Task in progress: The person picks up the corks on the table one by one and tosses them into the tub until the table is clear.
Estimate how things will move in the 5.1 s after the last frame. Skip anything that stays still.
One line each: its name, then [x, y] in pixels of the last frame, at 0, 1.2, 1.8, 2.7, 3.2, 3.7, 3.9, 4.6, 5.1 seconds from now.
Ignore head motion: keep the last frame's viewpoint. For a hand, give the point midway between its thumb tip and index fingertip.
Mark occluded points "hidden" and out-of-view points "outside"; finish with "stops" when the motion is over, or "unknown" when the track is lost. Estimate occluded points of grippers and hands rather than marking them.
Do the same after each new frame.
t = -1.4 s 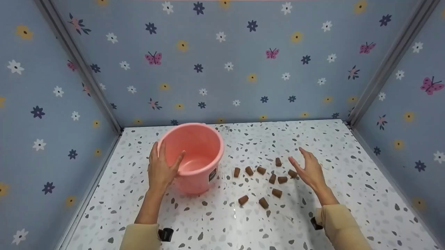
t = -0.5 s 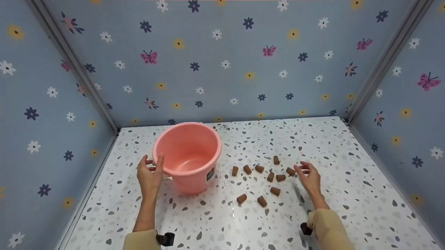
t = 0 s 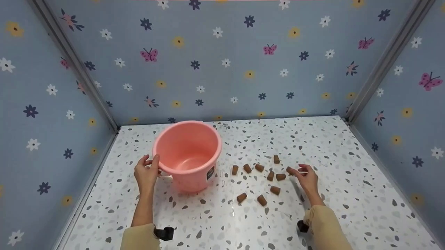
brown cork: [290, 170] [290, 170] [291, 170] [283, 162] [269, 156] [256, 152] [252, 151] [233, 142] [219, 138]
right hand: [291, 164] [289, 168] [289, 168] [281, 160] [267, 155] [254, 151] [249, 150] [231, 143] [217, 138]

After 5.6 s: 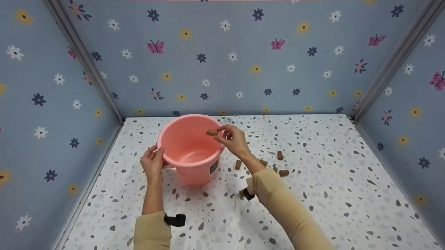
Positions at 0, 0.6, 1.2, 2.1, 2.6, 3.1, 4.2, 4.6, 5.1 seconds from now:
brown cork: [212, 132] [186, 162] stops
right hand: [211, 131] [211, 132] [222, 138] [242, 153] [246, 165] [251, 173] [259, 189] [259, 192] [257, 193]

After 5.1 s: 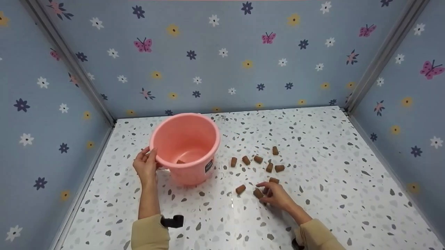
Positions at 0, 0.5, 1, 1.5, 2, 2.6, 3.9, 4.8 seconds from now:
brown cork: [258, 194] [258, 194] [255, 190] [251, 182] [242, 167] [227, 150] [204, 134] hidden
right hand: [253, 189] [252, 191] [250, 187] [245, 179] [236, 164] [222, 148] [199, 132] [212, 130]

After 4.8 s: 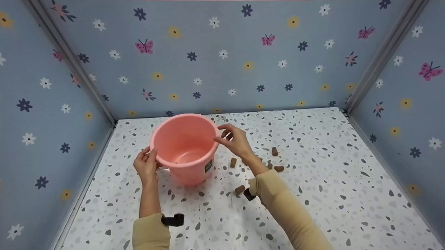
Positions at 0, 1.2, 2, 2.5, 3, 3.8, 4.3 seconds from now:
right hand: [211, 130] [252, 140] [272, 153] [276, 161] [275, 164] stops

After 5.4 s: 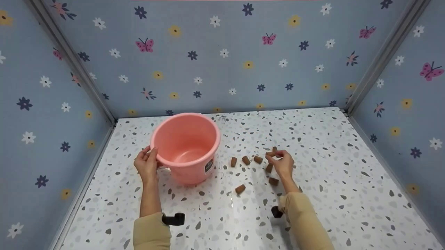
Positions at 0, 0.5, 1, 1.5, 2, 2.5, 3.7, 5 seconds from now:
brown cork: [270, 154] [261, 146] [249, 138] [235, 135] [219, 133] [207, 135] [205, 153] [205, 153]
right hand: [265, 152] [257, 144] [244, 136] [229, 133] [214, 132] [202, 134] [206, 137] [237, 152]

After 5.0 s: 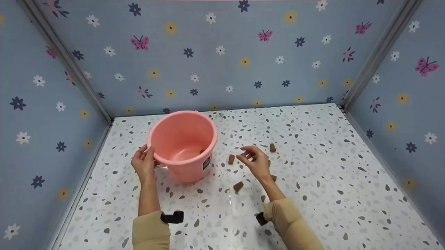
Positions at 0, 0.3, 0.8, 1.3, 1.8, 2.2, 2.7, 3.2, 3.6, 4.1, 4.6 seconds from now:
brown cork: [274, 178] [274, 178] [274, 178] [274, 178] [270, 178] [271, 178] [271, 178] [269, 174] [266, 169] [259, 164] [249, 157]
right hand: [234, 149] [241, 154] [255, 158] [262, 166] [267, 171] [268, 175] [268, 176] [267, 173] [264, 169] [256, 163] [246, 156]

